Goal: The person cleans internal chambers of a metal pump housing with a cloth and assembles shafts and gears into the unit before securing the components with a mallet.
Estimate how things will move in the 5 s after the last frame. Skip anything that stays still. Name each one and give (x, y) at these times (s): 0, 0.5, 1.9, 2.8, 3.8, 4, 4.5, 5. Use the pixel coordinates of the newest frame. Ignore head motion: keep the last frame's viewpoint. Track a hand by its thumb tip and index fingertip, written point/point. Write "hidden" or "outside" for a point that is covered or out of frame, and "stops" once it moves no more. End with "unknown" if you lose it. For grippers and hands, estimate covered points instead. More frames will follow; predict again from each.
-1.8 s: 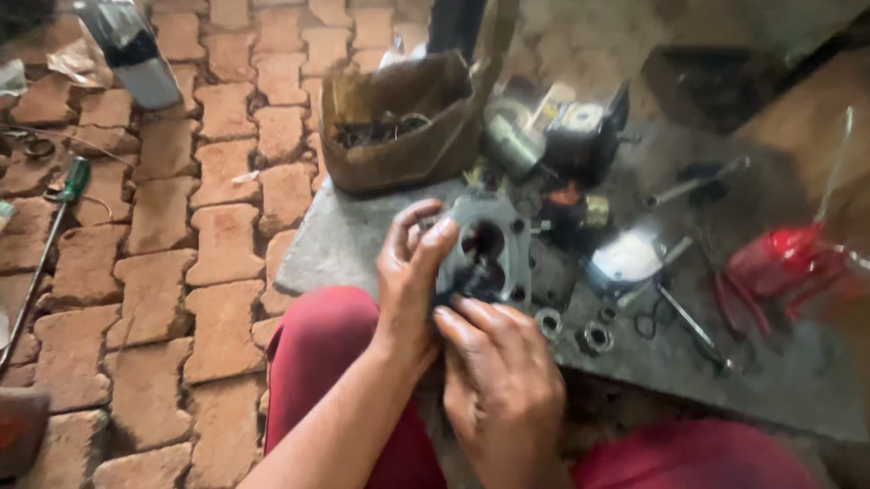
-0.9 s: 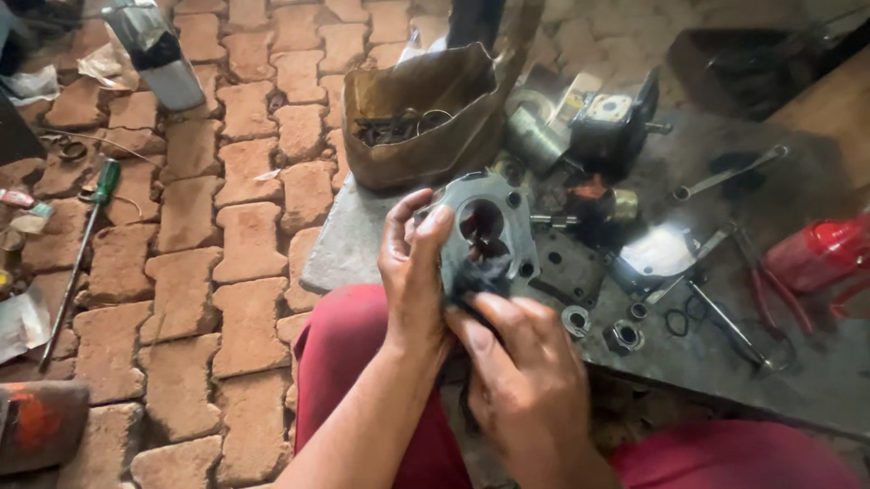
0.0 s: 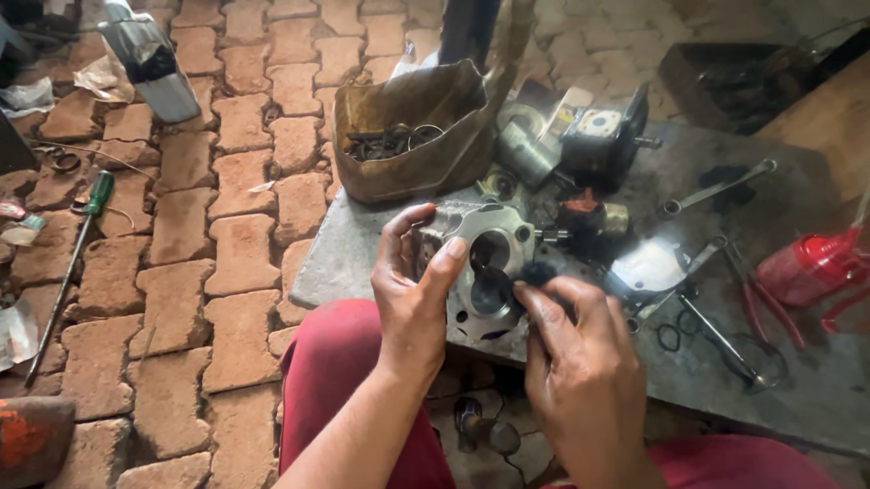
dark cleaning cloth: (500, 291) (497, 283) (477, 297) (537, 301) (498, 308) (488, 303) (505, 344) (614, 272)
left hand: (457, 245)/(434, 208) (469, 248)/(440, 210) (460, 251)/(427, 204) (417, 225)/(419, 209) (461, 257)/(435, 214) (460, 256)/(434, 214) (482, 278)/(434, 217) (465, 276)/(431, 214)
right hand: (532, 323)/(523, 279) (517, 301)/(508, 240) (479, 346)/(480, 315) (534, 339)/(533, 298) (487, 349)/(494, 327) (477, 341)/(483, 316) (482, 349)/(482, 326) (619, 300)/(632, 288)

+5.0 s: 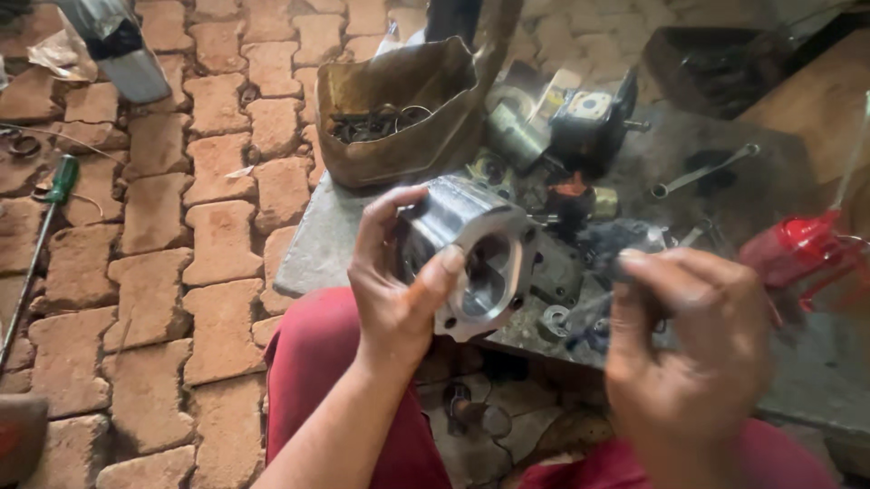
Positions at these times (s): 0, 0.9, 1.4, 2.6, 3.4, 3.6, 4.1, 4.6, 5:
metal pump housing: (465, 254) (459, 251) (460, 252) (465, 255) (465, 259) (464, 257) (478, 261) (468, 263) (476, 279)
dark cleaning cloth: (608, 251) (625, 303) (742, 252) (775, 310) (665, 359) (710, 350) (710, 330) (677, 311) (573, 258)
left hand: (456, 257)/(421, 194) (419, 207)/(432, 191) (419, 209)/(430, 190) (433, 210)/(437, 192) (436, 214)/(439, 197) (435, 216)/(437, 198) (447, 220)/(447, 199) (400, 209)/(454, 204) (409, 221)/(468, 204)
right hand: (612, 281)/(626, 268) (666, 301)/(660, 272) (741, 306)/(778, 230) (813, 315)/(801, 310) (660, 376)/(673, 347) (695, 364)/(699, 341) (704, 343)/(702, 325) (673, 322)/(702, 294) (577, 291)/(594, 246)

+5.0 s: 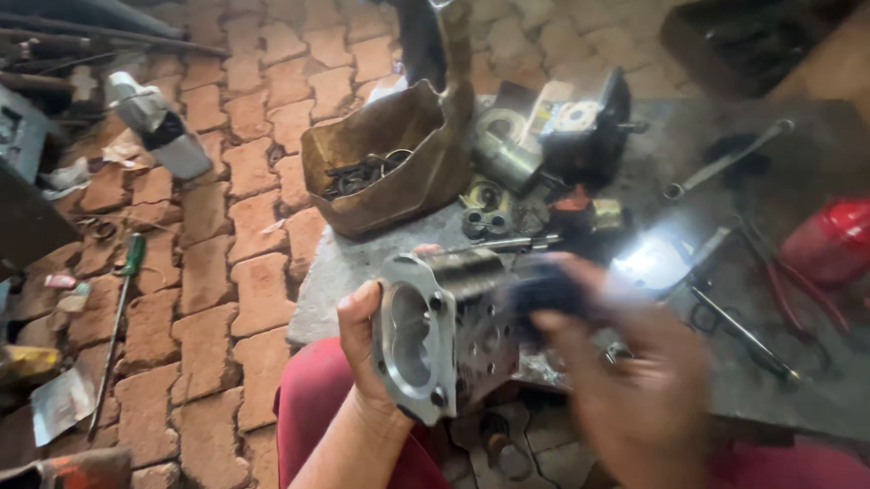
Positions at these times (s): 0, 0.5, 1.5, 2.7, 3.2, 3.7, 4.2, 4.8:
metal pump housing: (444, 333) (437, 340) (496, 358) (466, 327) (495, 313) (473, 343) (491, 323) (462, 349)
dark cleaning cloth: (544, 302) (539, 338) (572, 340) (461, 358) (449, 345) (479, 325) (429, 362) (464, 351)
left hand: (365, 284)/(431, 255) (349, 292)/(416, 242) (422, 315)/(494, 315) (429, 338)/(449, 298) (489, 386)/(460, 286) (511, 402)/(429, 298) (489, 376)/(446, 296) (520, 417)/(409, 312)
right hand: (554, 336)/(564, 287) (540, 343)/(550, 324) (550, 354)/(535, 329) (463, 385)/(453, 358) (474, 381)/(468, 340) (472, 330)/(476, 300) (462, 407)/(459, 377) (470, 392)/(471, 359)

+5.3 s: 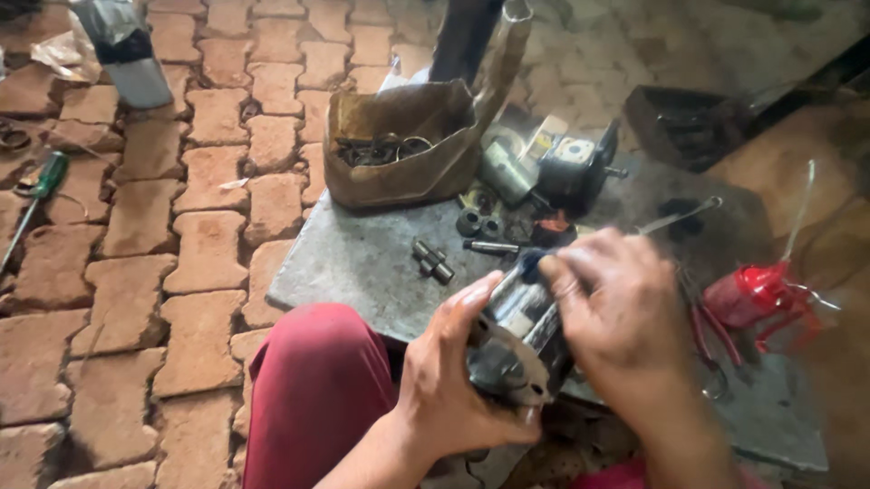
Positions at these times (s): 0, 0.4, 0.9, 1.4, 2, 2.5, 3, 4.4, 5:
metal pump housing: (517, 337) (511, 312) (491, 297) (470, 300) (455, 289) (443, 280) (459, 284) (454, 288) (434, 293)
dark cleaning cloth: (536, 266) (604, 261) (528, 314) (526, 309) (522, 308) (492, 311) (474, 361) (706, 336) (689, 341)
left hand: (537, 409)/(483, 289) (512, 372)/(441, 253) (489, 325)/(449, 257) (455, 292)/(457, 260) (420, 270)/(460, 270) (402, 257)/(457, 259) (388, 271)/(485, 255) (409, 267)/(461, 237) (431, 289)/(394, 242)
right hand: (537, 264)/(548, 262) (632, 271)/(628, 267) (525, 353)/(538, 333) (519, 336)/(536, 315) (486, 351)/(503, 334) (483, 340)/(496, 332) (471, 386)/(488, 373) (710, 352)/(728, 349) (693, 355)/(705, 358)

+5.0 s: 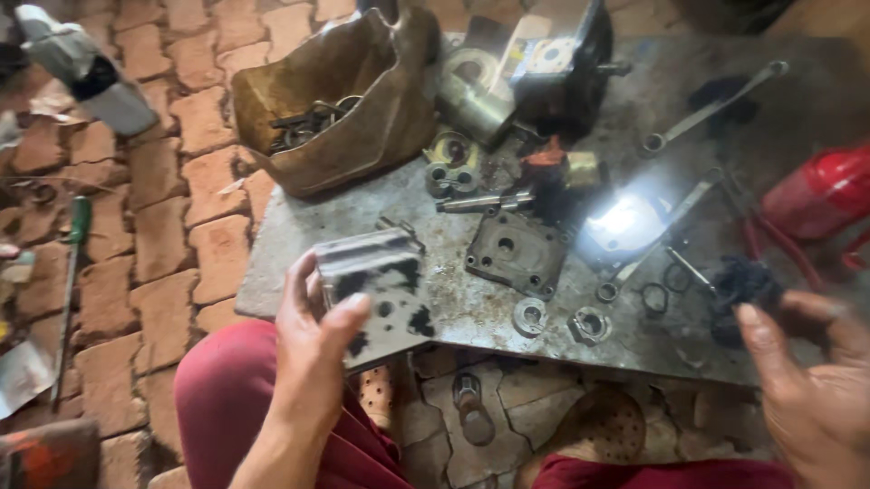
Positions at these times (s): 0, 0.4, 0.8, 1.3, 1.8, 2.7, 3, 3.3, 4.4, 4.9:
metal pump housing: (377, 299) (424, 293) (430, 286) (423, 296) (410, 307) (405, 316) (410, 309) (404, 312) (420, 305) (415, 310)
dark cleaning cloth: (745, 296) (752, 286) (732, 285) (610, 266) (447, 277) (404, 289) (384, 323) (414, 283) (399, 331) (406, 351)
left hand: (358, 301)/(328, 246) (442, 342)/(412, 237) (448, 339)/(433, 226) (433, 363)/(385, 253) (421, 358)/(388, 271) (430, 367)/(390, 279) (424, 366)/(387, 276) (429, 361)/(390, 277) (427, 364)/(387, 278) (426, 366)/(382, 272)
right hand: (749, 316)/(770, 317) (757, 313)/(772, 305) (743, 313)/(772, 303) (610, 293)/(622, 263) (451, 297)/(462, 285) (428, 299)/(418, 273) (417, 341)/(395, 322) (432, 313)/(424, 281) (425, 361)/(414, 331) (436, 383)/(427, 345)

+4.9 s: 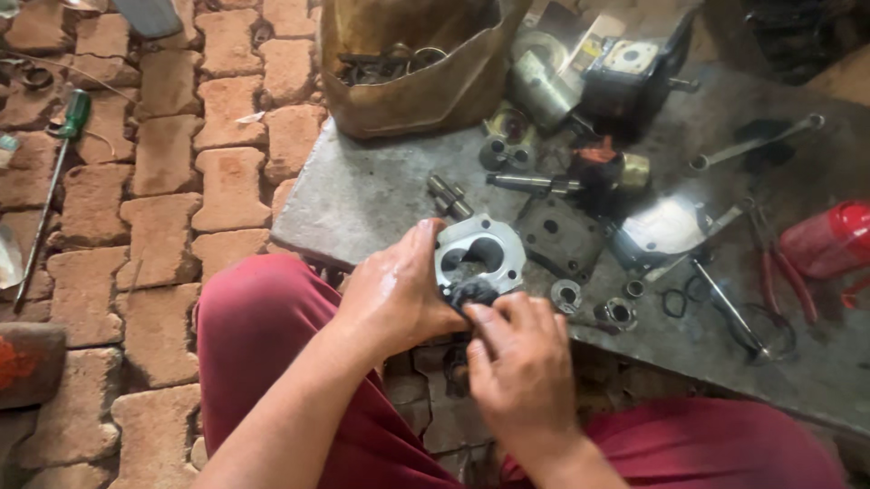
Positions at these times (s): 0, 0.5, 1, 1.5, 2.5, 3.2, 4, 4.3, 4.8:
metal pump housing: (478, 261) (482, 265) (500, 260) (578, 260) (484, 236) (471, 189) (400, 102) (379, 98) (267, 128)
dark cleaning cloth: (474, 295) (522, 229) (695, 276) (585, 153) (375, 146) stops
dark square metal cover plate: (560, 236) (560, 236) (560, 236) (560, 236) (560, 236) (560, 236) (541, 221) (525, 224) (502, 226)
left hand: (475, 317)/(443, 221) (473, 317)/(443, 228) (513, 301)/(481, 175) (627, 188)/(620, 180) (492, 267)/(470, 181) (424, 149)/(463, 149) (332, 78)/(383, 76) (311, 81)/(347, 71) (249, 123)/(246, 93)
right hand: (482, 335)/(479, 297) (535, 261)/(524, 227) (732, 304)/(742, 274) (748, 302)/(756, 285) (672, 266)/(679, 243) (622, 272)/(625, 245) (526, 255)/(561, 190) (508, 265)/(547, 204) (590, 168)/(585, 153)

